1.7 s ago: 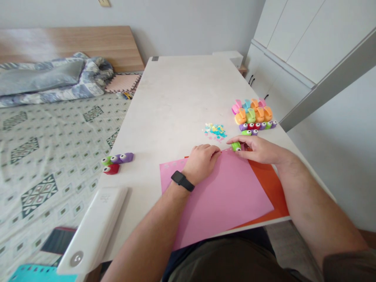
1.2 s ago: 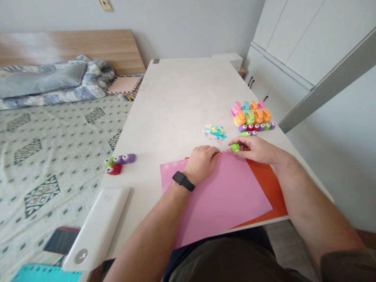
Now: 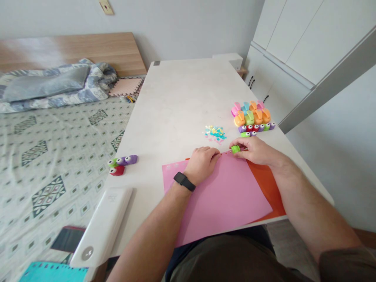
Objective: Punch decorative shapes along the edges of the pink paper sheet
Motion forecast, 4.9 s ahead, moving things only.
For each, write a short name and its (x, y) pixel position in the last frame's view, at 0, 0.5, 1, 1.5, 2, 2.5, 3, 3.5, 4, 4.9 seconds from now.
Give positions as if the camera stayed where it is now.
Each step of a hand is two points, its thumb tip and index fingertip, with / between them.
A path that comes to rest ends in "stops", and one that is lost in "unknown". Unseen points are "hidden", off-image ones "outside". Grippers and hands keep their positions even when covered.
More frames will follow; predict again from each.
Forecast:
small green craft punch: (236, 150) (235, 150) (234, 150) (234, 150) (234, 150) (234, 150) (234, 149) (235, 149) (235, 143) (234, 137)
left hand: (220, 155)/(220, 157) (229, 160)/(222, 150) (242, 158)/(231, 151) (241, 157)/(231, 152) (241, 157)/(231, 150) (243, 157)/(233, 150) (243, 158)/(233, 151) (243, 160)/(234, 149) (225, 154)/(226, 151) (225, 155)/(228, 153)
right hand: (234, 155)/(230, 150) (234, 155)/(229, 150) (234, 156)/(230, 152) (234, 156)/(230, 152) (234, 156)/(231, 152) (234, 155)/(230, 151) (234, 155)/(229, 150) (235, 156)/(229, 150) (233, 148)/(229, 141) (236, 131)/(233, 139)

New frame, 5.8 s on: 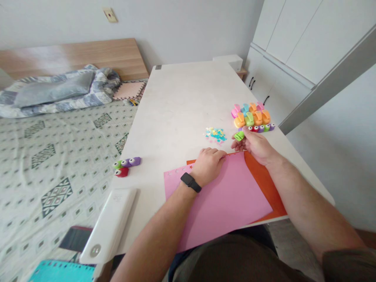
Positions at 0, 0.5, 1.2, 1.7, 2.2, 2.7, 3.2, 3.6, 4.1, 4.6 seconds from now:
small green craft punch: (239, 136) (239, 135) (231, 141) (233, 136) (230, 138) (231, 137) (233, 133) (236, 132) stops
right hand: (246, 126)/(234, 140) (244, 125)/(239, 138) (229, 136)/(235, 139) (232, 131)/(237, 138) (229, 132)/(234, 138) (229, 130)/(234, 137) (234, 127)/(233, 135) (237, 127)/(234, 133) (238, 127)/(235, 133) (235, 129)/(231, 133)

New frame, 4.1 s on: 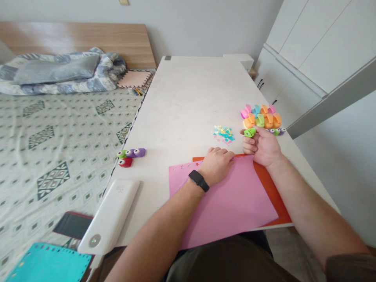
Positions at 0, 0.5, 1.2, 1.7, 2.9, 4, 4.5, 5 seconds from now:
small green craft punch: (250, 133) (247, 135) (248, 134) (249, 133) (244, 137) (252, 132) (278, 129) (269, 139)
right hand: (252, 128)/(247, 133) (247, 129)/(243, 133) (247, 130)/(243, 133) (249, 130)/(245, 134) (246, 128)/(243, 140) (259, 124)/(249, 132) (278, 123)/(283, 126) (267, 136)/(268, 138)

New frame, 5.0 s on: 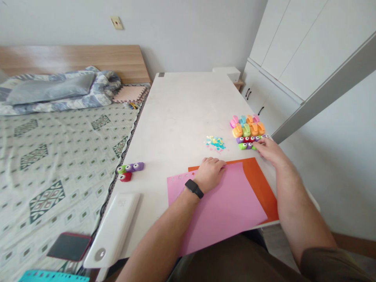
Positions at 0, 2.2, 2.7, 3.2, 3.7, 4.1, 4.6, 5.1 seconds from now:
small purple craft punch: (139, 166) (139, 166) (140, 164) (188, 148) (236, 152) (237, 157) stops
right hand: (253, 143)/(255, 144) (157, 169)/(156, 158) (135, 168)/(137, 166) (183, 156)/(184, 144) (237, 160)/(232, 148) (237, 164)/(232, 153) stops

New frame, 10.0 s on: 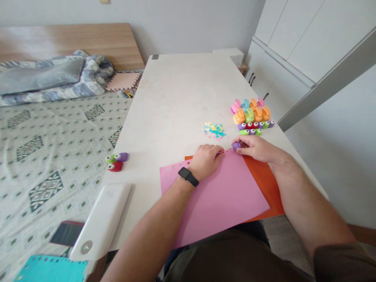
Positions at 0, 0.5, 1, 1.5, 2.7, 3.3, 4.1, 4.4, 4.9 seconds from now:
left hand: (223, 154)/(223, 154) (231, 156)/(226, 149) (242, 155)/(234, 147) (242, 155)/(234, 150) (241, 155)/(233, 151) (241, 157)/(234, 150) (226, 152)/(231, 146) stops

